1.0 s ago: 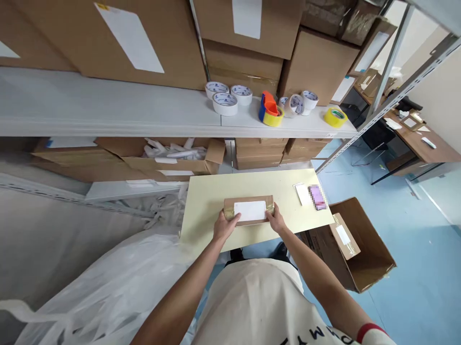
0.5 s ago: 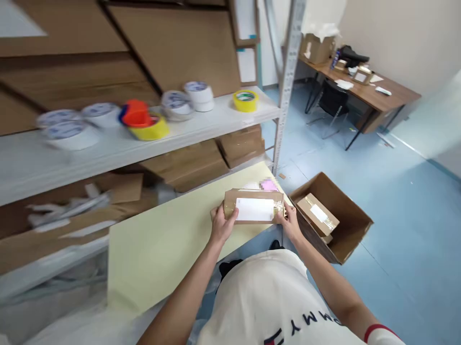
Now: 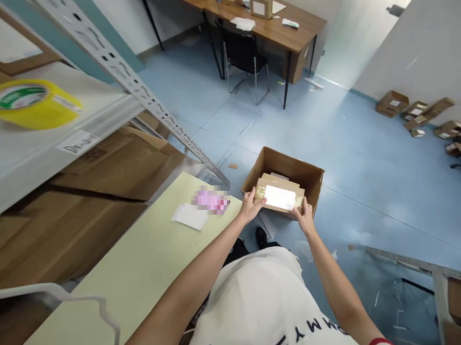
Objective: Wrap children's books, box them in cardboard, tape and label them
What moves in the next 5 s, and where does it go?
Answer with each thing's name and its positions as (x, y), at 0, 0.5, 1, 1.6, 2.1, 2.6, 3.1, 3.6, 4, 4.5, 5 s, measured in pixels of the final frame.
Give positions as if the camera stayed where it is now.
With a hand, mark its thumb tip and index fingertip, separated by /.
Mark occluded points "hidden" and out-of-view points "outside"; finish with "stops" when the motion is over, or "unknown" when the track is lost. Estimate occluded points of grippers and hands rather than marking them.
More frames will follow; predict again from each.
small cardboard parcel with white label: (279, 197) (290, 198) stops
left hand: (264, 199)/(254, 188) (254, 218)/(253, 210) (188, 287)/(186, 275) outside outside outside unknown
right hand: (293, 208)/(303, 196) (285, 218)/(288, 207) (214, 253)/(214, 241) outside outside unknown

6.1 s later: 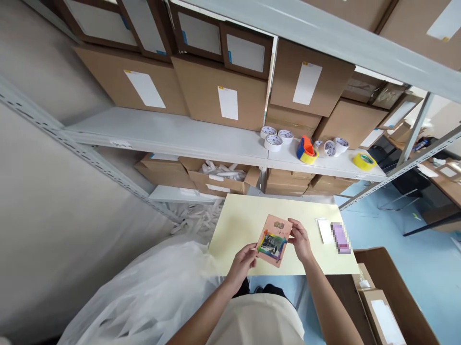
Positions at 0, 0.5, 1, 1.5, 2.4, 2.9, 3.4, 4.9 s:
small pink children's book: (274, 240) (268, 234) (268, 233) (271, 241) (277, 242) (291, 231) (262, 235) (236, 212)
left hand: (259, 248)/(261, 245) (249, 240)/(258, 240) (250, 246)/(255, 242) (252, 252)/(253, 249) (267, 244)/(265, 244) (280, 236)/(278, 234) (255, 242)/(250, 239) (228, 231)/(228, 225)
right hand: (291, 226)/(287, 219) (284, 223)/(284, 226) (285, 220)/(284, 213) (287, 229)/(287, 221) (285, 227)/(283, 221) (302, 245)/(299, 226) (270, 243)/(270, 235) (242, 236)/(253, 221)

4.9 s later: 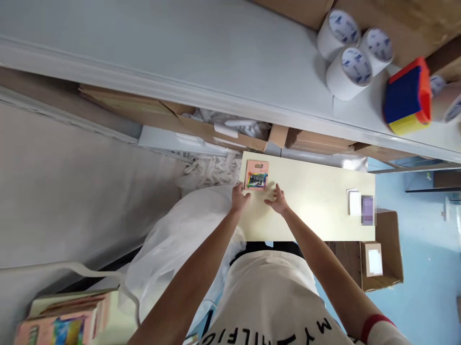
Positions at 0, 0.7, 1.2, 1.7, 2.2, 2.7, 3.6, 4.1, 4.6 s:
orange and blue tape dispenser: (408, 98) (408, 98) (402, 102) (373, 190) (337, 206) (337, 202) (341, 210) stops
large translucent plastic bag of foam sheets: (184, 244) (184, 244) (184, 244) (184, 244) (184, 244) (184, 244) (184, 244) (184, 244) (196, 260)
left hand: (248, 194)/(247, 187) (293, 184)/(292, 177) (403, 108)/(391, 94) (363, 204)/(351, 188) (333, 217)/(327, 204) (336, 217)/(326, 200) (288, 258)/(281, 247) (218, 313)/(210, 299) (203, 293)/(191, 279)
right hand: (264, 201)/(275, 183) (347, 180)/(348, 171) unknown

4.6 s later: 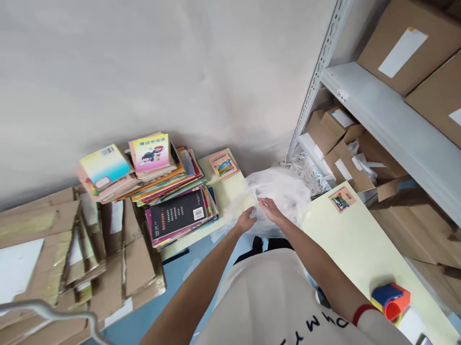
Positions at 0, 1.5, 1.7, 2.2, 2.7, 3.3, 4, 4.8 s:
white foam wrapping sheet: hidden hidden hidden hidden hidden (259, 201) (258, 221) (346, 276)
large translucent plastic bag of foam sheets: (272, 199) (265, 209) (266, 208) (268, 201) (273, 198) (263, 189) stops
left hand: (255, 219)/(256, 206) (246, 205)/(243, 205) (233, 224)/(231, 224) (232, 234)/(232, 226) (255, 220)/(257, 211) (243, 179)/(243, 178) (257, 191)/(264, 195) (346, 259)/(343, 244)
right hand: (258, 201)/(255, 200) (291, 208)/(294, 199) (291, 215)/(291, 208) (276, 215)/(270, 210) (276, 204)/(272, 201) (287, 189)/(290, 188) (253, 237)/(262, 206) (360, 272)/(360, 278)

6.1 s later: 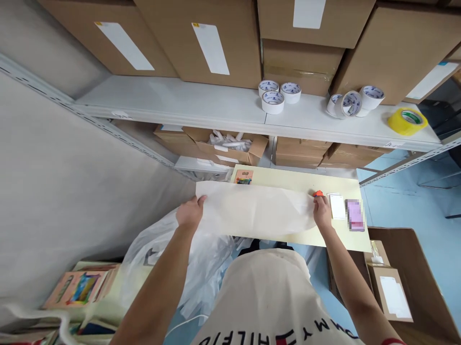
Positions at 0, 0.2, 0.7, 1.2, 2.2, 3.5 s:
small pink children's book: (244, 177) (244, 177) (244, 177) (244, 177) (242, 180) (285, 217)
left hand: (205, 197)/(199, 204) (203, 201)/(199, 207) (219, 206)/(213, 196) (250, 232)/(242, 208) (240, 194)/(237, 188) (276, 226)/(278, 218)
right hand: (318, 202)/(313, 201) (309, 205)/(303, 202) (299, 212)/(298, 201) (278, 227)/(291, 212) (250, 192)/(259, 189) (291, 225)/(292, 221)

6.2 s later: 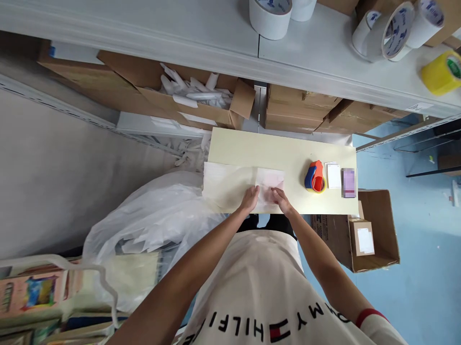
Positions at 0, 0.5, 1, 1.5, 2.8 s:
small pink children's book: (270, 187) (273, 187) (282, 189) (266, 183) (272, 181)
white foam wrapping sheet: (243, 188) (243, 188) (252, 185) (248, 186) (268, 185)
right hand: (272, 190)/(269, 188) (277, 195)/(282, 187) (280, 197)/(280, 189) (269, 197)/(274, 189) (274, 195)/(277, 189)

